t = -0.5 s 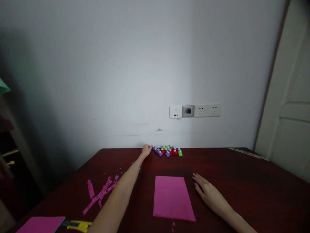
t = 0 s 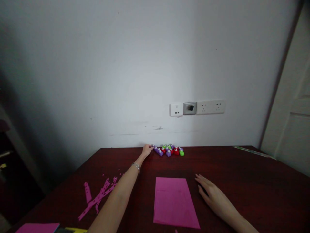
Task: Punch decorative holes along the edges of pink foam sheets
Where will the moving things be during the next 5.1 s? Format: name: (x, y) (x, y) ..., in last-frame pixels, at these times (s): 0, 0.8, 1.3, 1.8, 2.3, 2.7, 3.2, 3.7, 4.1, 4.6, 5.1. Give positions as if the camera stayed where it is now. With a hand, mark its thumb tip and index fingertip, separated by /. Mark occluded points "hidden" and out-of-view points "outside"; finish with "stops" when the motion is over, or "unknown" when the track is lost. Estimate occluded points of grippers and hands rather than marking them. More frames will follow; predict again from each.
small purple craft punch: hidden (154, 146) (152, 140) (169, 167) (172, 175) (176, 181) (175, 185) (180, 182) (182, 184) (188, 191) (187, 193)
right hand: (199, 187)/(195, 179) (199, 186)/(195, 178) (199, 185)/(194, 178) (200, 187)/(194, 177) (182, 184)/(178, 178) (178, 189)/(175, 179) (176, 192)/(175, 180) (183, 190)/(181, 177) (184, 192)/(181, 177) (191, 197)/(188, 185) (189, 200)/(187, 188)

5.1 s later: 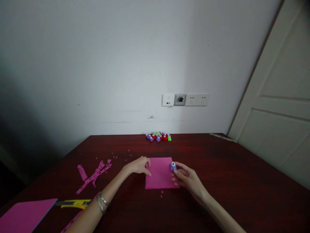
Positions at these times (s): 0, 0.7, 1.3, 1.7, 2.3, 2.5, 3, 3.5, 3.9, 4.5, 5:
small purple craft punch: (173, 167) (172, 170) (173, 169) (174, 168) (174, 167) (164, 180) (155, 182) (156, 183) (157, 191) (171, 171) (171, 170)
small pink foam sheet: (161, 175) (159, 174) (157, 160) (160, 157) (162, 158) (164, 161) (158, 153) (160, 152) (161, 153) (163, 157) (164, 158)
left hand: (151, 177)/(150, 169) (151, 172)/(147, 171) (149, 161)/(147, 162) (152, 160)/(151, 160) (154, 161)/(153, 162) (156, 164)/(155, 165) (152, 157)/(151, 157) (153, 156)/(152, 157) (154, 156)/(152, 157) (155, 158)/(153, 160) (157, 159)/(156, 161)
right hand: (175, 171)/(173, 164) (173, 174)/(171, 168) (174, 173)/(172, 168) (175, 172)/(173, 165) (176, 170)/(174, 165) (173, 175)/(173, 174) (161, 179)/(163, 185) (156, 188)/(158, 184) (163, 198)/(158, 190) (168, 176)/(172, 173) (169, 175)/(172, 174)

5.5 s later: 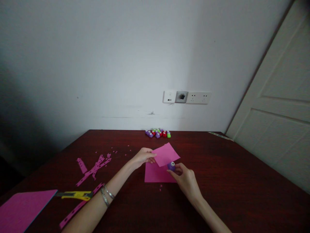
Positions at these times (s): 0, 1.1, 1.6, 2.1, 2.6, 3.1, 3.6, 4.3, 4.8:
small purple craft punch: (171, 166) (171, 167) (170, 169) (169, 169) (158, 170) (154, 172) (153, 174) stops
small pink foam sheet: (166, 155) (167, 156) (167, 158) (169, 159) (164, 160) (163, 164) (162, 165) (160, 163) (160, 163)
left hand: (157, 156)/(156, 157) (158, 157)/(156, 158) (159, 157)/(156, 159) (160, 157)/(158, 159) (156, 159)/(152, 161) (153, 162)/(149, 163) (153, 164)/(149, 165) (149, 160)/(157, 160) (141, 170)/(154, 164)
right hand: (169, 170)/(172, 169) (169, 171)/(172, 171) (168, 173)/(171, 172) (167, 173)/(171, 173) (158, 175)/(161, 172) (153, 178)/(157, 174) (150, 180)/(156, 173) (158, 184)/(156, 170) (156, 181)/(154, 175)

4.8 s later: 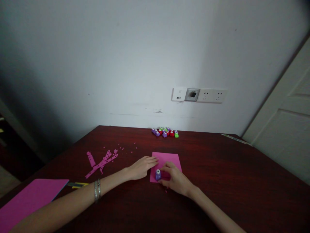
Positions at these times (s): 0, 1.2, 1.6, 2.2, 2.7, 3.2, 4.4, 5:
small purple craft punch: (158, 175) (158, 175) (158, 175) (158, 175) (158, 175) (158, 175) (158, 174) (156, 184)
left hand: (146, 168)/(159, 164) (160, 163)/(152, 172) (161, 170)/(153, 176) (162, 171)/(152, 175) (162, 172)/(152, 176) (159, 152)/(151, 152) (157, 169)/(154, 163) (157, 169)/(154, 163)
right hand: (161, 181)/(159, 175) (156, 167)/(165, 178) (155, 169)/(164, 178) (153, 170)/(164, 179) (153, 169)/(166, 180) (155, 170)/(164, 178) (156, 176)/(162, 177) (155, 184)/(159, 187)

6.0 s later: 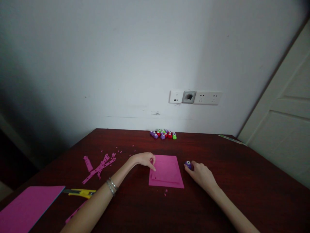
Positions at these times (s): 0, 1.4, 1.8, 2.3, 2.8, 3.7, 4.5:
small purple craft punch: hidden hidden hidden (151, 121) (160, 142) (166, 166) (165, 169)
left hand: (155, 172)/(152, 166) (152, 132)/(151, 131) (152, 132)/(151, 134) (151, 121)/(151, 123) (159, 141)/(161, 142) (164, 164)/(169, 164) (164, 168)/(170, 166)
right hand: (186, 165)/(191, 170) (191, 164)/(196, 173) (192, 164)/(197, 173) (192, 163)/(197, 171) (185, 164)/(191, 173) (170, 165)/(166, 167) (167, 167)/(165, 173)

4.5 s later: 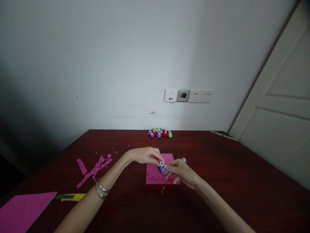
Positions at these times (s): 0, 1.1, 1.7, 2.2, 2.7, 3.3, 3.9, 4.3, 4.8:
small purple craft punch: (162, 168) (168, 172) (164, 180) (166, 180) (165, 178) (167, 175) (169, 174) stops
small pink foam sheet: (159, 172) (159, 172) (159, 172) (161, 167) (163, 161) (165, 162) (166, 160) stops
left hand: (160, 166)/(166, 165) (160, 162)/(166, 157) (153, 169)/(152, 159) (153, 168)/(151, 160) (155, 161)/(152, 162) (156, 162)/(153, 163) stops
right hand: (164, 165)/(162, 171) (167, 173)/(170, 176) (165, 182)/(167, 186) (165, 181)/(167, 185) (164, 180)/(166, 184) (165, 178)/(168, 181) (167, 176)/(171, 179) stops

